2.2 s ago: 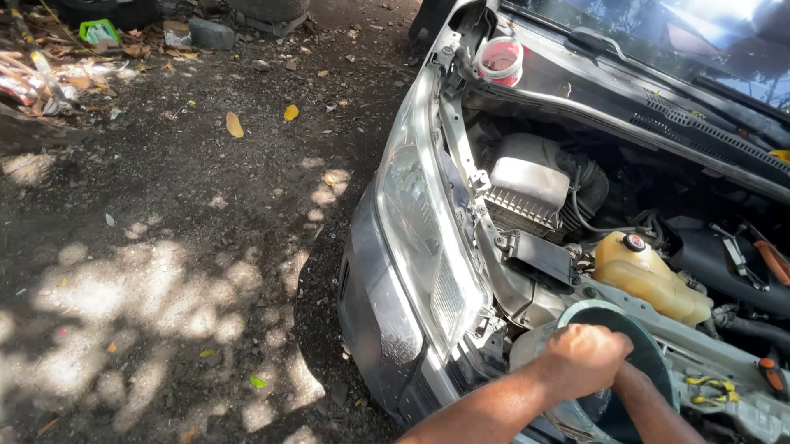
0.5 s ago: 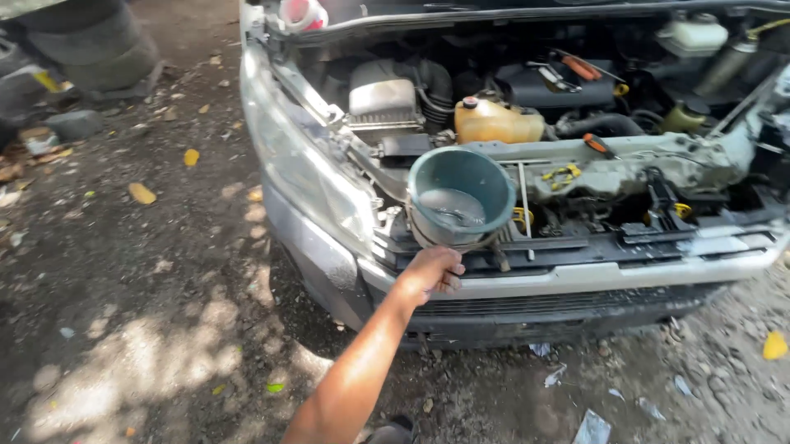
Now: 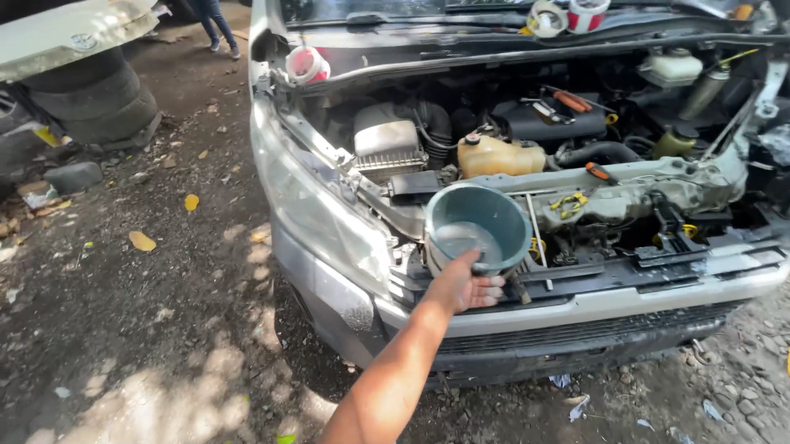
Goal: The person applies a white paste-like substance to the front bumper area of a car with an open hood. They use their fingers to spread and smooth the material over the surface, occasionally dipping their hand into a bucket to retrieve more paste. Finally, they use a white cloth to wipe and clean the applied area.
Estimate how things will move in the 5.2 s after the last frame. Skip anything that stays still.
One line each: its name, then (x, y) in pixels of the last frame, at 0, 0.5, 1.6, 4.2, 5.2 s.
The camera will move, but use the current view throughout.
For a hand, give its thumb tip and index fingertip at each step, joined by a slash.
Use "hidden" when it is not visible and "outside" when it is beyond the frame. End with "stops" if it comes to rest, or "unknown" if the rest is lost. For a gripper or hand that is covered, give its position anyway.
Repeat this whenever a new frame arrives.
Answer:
teal plastic bucket: (476, 232) (551, 302) outside (751, 313) (751, 313)
left hand: (472, 248)/(490, 264) (532, 344)/(546, 361) outside outside (680, 235)/(670, 226)

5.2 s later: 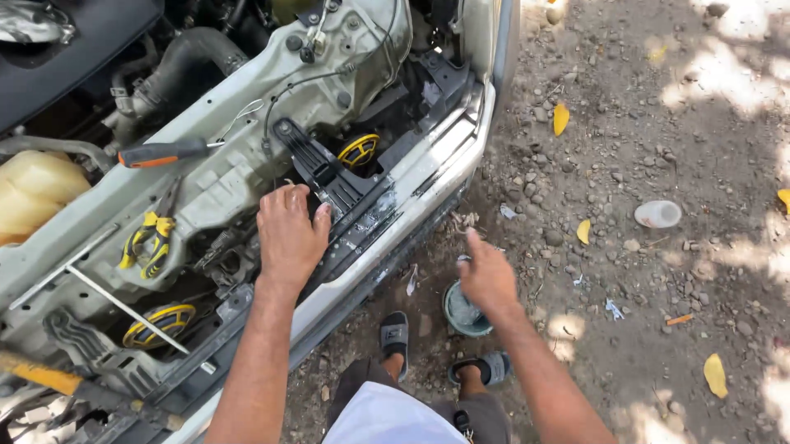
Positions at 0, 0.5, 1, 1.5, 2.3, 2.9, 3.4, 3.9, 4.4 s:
left hand: (327, 208)/(307, 192) (321, 197)/(309, 206) (319, 197)/(307, 207) (323, 193)/(310, 203) (321, 195)/(308, 207) stops
right hand: (460, 264)/(472, 230) (412, 234)/(411, 195) (406, 236)/(400, 204) (401, 239)/(394, 207) (430, 234)/(415, 191) (410, 247)/(402, 209) (414, 238)/(423, 192) (387, 258)/(389, 211) (433, 229)/(407, 191)

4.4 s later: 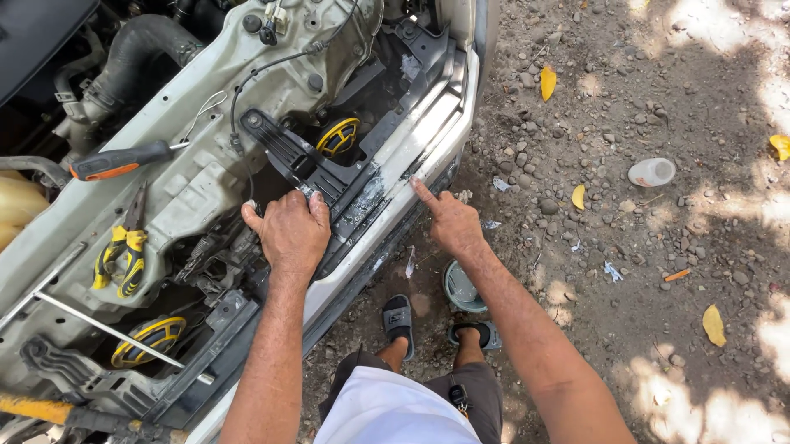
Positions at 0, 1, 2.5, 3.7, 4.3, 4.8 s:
right hand: (440, 218)/(411, 181) (419, 217)/(390, 186) (419, 216)/(389, 190) (416, 208)/(396, 178) (368, 225)/(394, 191) (383, 193)/(407, 170)

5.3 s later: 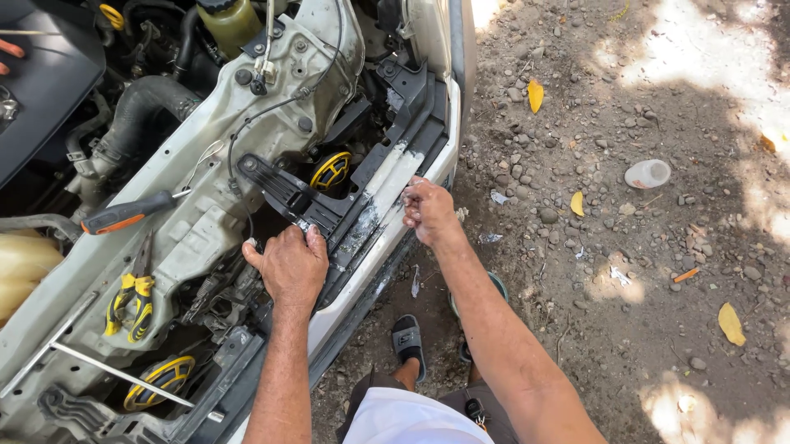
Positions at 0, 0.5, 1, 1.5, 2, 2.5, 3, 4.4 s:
left hand: (313, 229)/(303, 244) (312, 230)/(301, 244) (312, 230)/(301, 244) (311, 231)/(301, 245) (313, 232)/(302, 246) (313, 232)/(303, 245) (315, 230)/(304, 243) (315, 211)/(310, 238)
right hand: (408, 190)/(416, 192) (431, 171)/(423, 182) (434, 163)/(421, 175) (418, 185)/(418, 187) (403, 205)/(417, 175) (375, 230)/(387, 221) (432, 169)/(424, 177) (419, 202)/(403, 202)

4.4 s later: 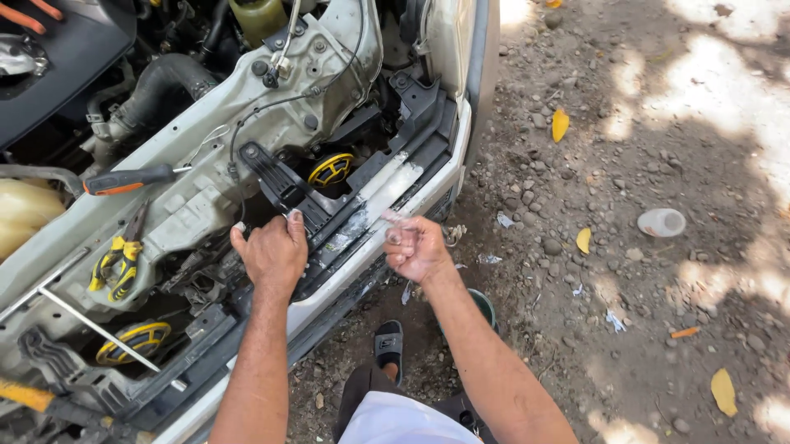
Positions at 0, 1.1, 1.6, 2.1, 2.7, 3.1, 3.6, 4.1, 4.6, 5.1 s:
right hand: (401, 220)/(386, 217) (428, 199)/(419, 203) (422, 198)/(410, 201) (426, 203)/(418, 205) (429, 196)/(415, 200) (433, 197)/(425, 204) (441, 195)/(429, 200) (416, 206)/(392, 191) (410, 209)/(378, 194) (402, 212)/(377, 201)

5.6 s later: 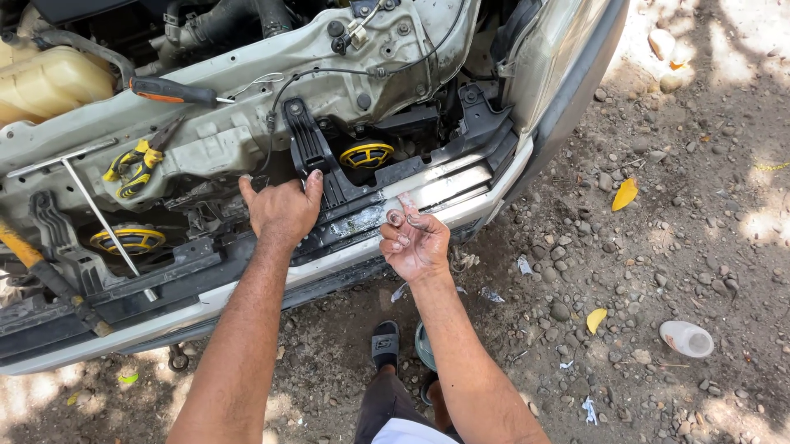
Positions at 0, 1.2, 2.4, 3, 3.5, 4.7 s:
right hand: (414, 219)/(400, 196) (395, 225)/(385, 194) (392, 200)/(386, 198) (393, 193)/(386, 201) (386, 193)/(386, 203) (388, 225)/(389, 189)

